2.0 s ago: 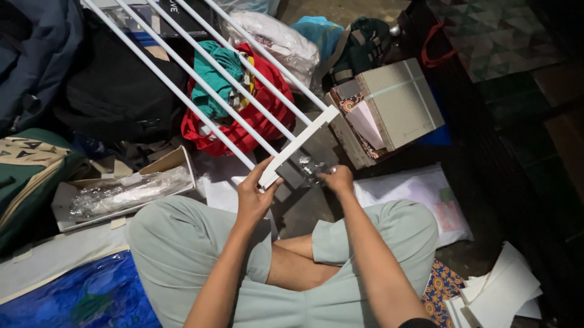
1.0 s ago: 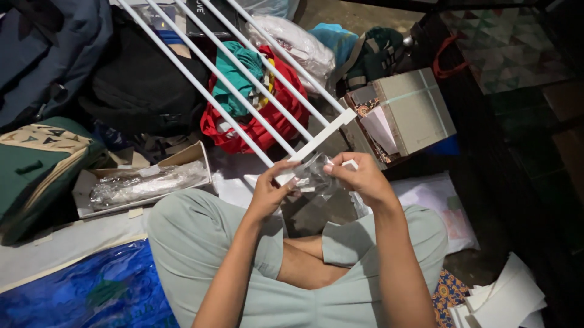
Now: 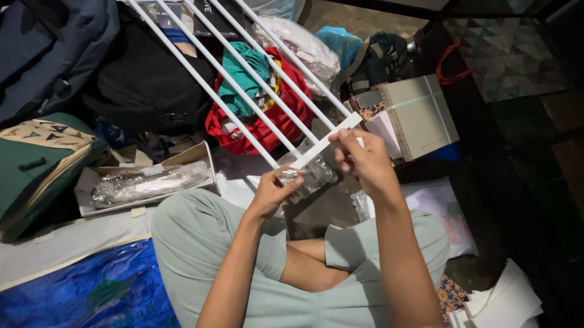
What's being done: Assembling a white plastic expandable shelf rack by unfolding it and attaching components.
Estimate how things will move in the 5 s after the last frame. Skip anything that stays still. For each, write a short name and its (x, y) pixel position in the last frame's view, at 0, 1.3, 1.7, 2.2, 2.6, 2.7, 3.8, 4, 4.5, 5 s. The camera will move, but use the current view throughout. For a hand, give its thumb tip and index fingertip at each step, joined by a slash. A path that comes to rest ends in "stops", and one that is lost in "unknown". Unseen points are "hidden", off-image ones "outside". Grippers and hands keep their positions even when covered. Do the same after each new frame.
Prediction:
white expandable shelf rack: (248, 75) (242, 72) (241, 71) (241, 66) (243, 71) (244, 74) (244, 73) stops
small clear plastic parts bag: (312, 173) (305, 175) (307, 176) (327, 181) (338, 183) stops
small white plastic end cap: (360, 142) (327, 149) (336, 162) (349, 179) hidden hidden (305, 198) (304, 199) (311, 194) (314, 180)
small white plastic end cap: (299, 172) hidden hidden (281, 178) (289, 173) (289, 175) (288, 180) stops
left hand: (302, 181)/(303, 173) (300, 179)/(302, 172) (298, 179)/(300, 172) (293, 182)/(286, 149) (290, 179)/(288, 155) (289, 178)/(288, 155) (268, 162)/(287, 154) (268, 163)/(287, 154) (275, 164)/(284, 152) (287, 189)/(282, 149)
right hand: (342, 133)/(331, 142) (321, 155)/(303, 145) (314, 167)/(319, 141) (334, 175)/(340, 168) (291, 188)/(289, 173) (291, 187)/(287, 173) (284, 189)/(298, 175) (283, 190)/(297, 177) (289, 183)/(296, 179) (293, 179)/(295, 177)

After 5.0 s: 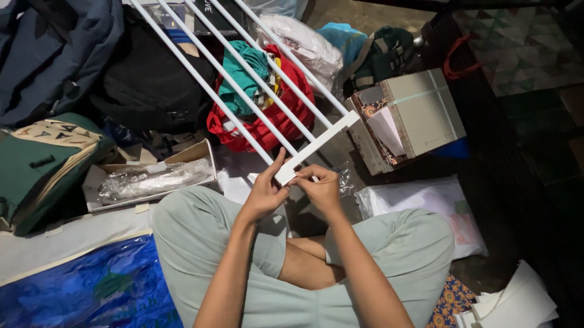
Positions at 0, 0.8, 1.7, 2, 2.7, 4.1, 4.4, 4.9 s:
small white plastic end cap: (315, 179) (311, 179) hidden hidden hidden (296, 175) (295, 175) hidden
left hand: (287, 188)/(283, 148) (294, 186)/(289, 151) (298, 181)/(296, 155) (299, 180)/(298, 155) (292, 180)/(284, 151) (275, 180)/(271, 161) (272, 181)/(271, 159) (280, 182)/(272, 159)
right hand: (294, 178)/(296, 176) (294, 178)/(298, 173) (300, 176)/(299, 179) (300, 175)/(300, 180) (295, 177)/(284, 171) (285, 171)/(278, 169) stops

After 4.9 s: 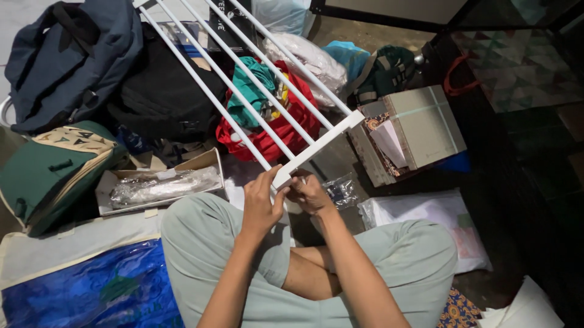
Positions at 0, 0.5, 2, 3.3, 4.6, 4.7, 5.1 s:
white expandable shelf rack: (250, 77) (254, 74) (219, 36) (213, 40) (219, 38) (218, 36) (215, 34)
small white plastic end cap: hidden hidden (237, 120) (242, 132) (252, 135) (254, 134) (244, 142)
left hand: (286, 190)/(280, 167) (277, 185)/(272, 165) (238, 114)/(228, 96) (258, 144)/(235, 114) (260, 138)/(242, 119) (262, 136)/(243, 121) (256, 136)/(241, 127)
right hand: (296, 177)/(285, 179) (288, 176)/(278, 171) (243, 128)/(234, 84) (252, 123)/(239, 102) (257, 121)/(244, 107) (262, 111)/(252, 94) (369, 75)/(360, 68)

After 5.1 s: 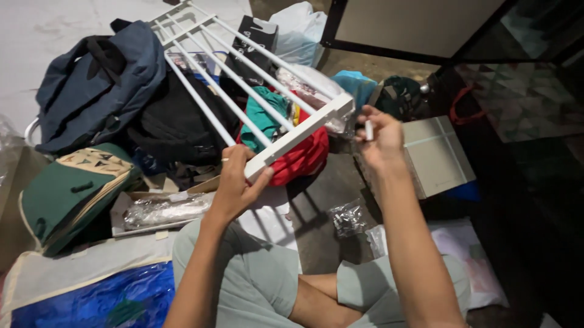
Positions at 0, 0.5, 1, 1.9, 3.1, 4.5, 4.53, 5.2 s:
small white plastic end cap: (369, 130) (351, 120) (342, 128) (329, 128) (326, 128) (331, 128) (332, 129) hidden
small white plastic end cap: (257, 173) (258, 178) (255, 178) (249, 178) (243, 180) (246, 180) (246, 181) (252, 204)
left hand: (269, 168)/(255, 160) (268, 173)/(254, 158) (287, 166)/(278, 139) (331, 136)/(316, 115) (329, 131)/(311, 126) (330, 133)/(314, 125) (330, 134)/(314, 126) (229, 141)/(202, 145)
right hand: (377, 113)/(368, 106) (355, 122)/(356, 109) (347, 133)/(351, 125) (334, 133)/(337, 125) (335, 129)/(337, 123) (342, 118)/(327, 115) (346, 115)/(328, 115) (338, 130)/(333, 144)

